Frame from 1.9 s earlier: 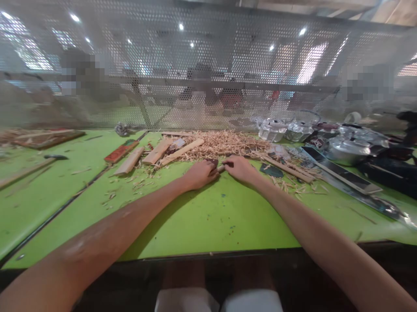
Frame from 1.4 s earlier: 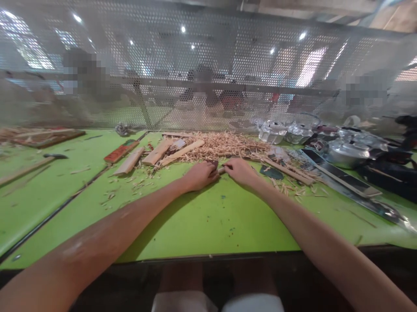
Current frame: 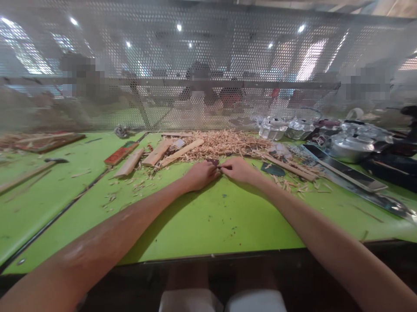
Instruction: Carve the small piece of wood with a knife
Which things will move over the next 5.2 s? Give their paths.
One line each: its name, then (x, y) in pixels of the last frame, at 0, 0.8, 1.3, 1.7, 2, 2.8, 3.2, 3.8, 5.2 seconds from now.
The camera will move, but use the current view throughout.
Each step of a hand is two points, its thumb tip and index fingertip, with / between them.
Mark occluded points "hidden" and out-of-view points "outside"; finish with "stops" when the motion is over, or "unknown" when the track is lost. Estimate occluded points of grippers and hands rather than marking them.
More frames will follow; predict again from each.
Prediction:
right hand: (220, 168)/(222, 177) (229, 163)/(228, 171) (231, 164)/(231, 172) (225, 166)/(227, 174) (219, 170)/(221, 178) (225, 168)/(227, 177) (223, 168)/(221, 174) (221, 168)/(219, 174) unknown

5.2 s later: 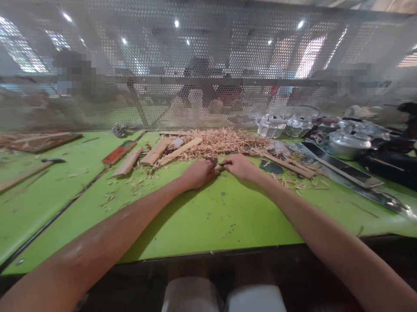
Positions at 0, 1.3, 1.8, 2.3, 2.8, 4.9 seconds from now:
left hand: (218, 171)/(210, 177) (221, 169)/(213, 174) (218, 166)/(210, 175) (208, 164)/(206, 168) (206, 162)/(204, 167) (205, 161)/(205, 170)

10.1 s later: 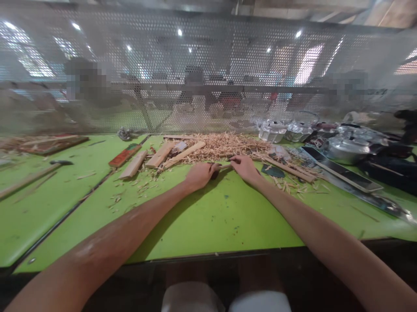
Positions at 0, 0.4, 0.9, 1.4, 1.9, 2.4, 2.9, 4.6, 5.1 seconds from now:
small thin wooden stick: (224, 167) (222, 166) (220, 163) (221, 161) (221, 160) (213, 166) (215, 166) stops
left hand: (218, 163)/(211, 176) (214, 158)/(207, 177) (209, 149)/(208, 174) (209, 152)/(210, 173) (211, 152)/(209, 172) (210, 157)/(204, 169) (213, 157)/(207, 172) (212, 162)/(210, 174) unknown
right hand: (231, 162)/(226, 163) (229, 162)/(224, 163) (232, 155)/(227, 154) (235, 150)/(230, 149) (232, 151)/(229, 153) (215, 166)/(209, 173) (218, 168)/(214, 174) (223, 167)/(214, 169) (224, 166)/(217, 169)

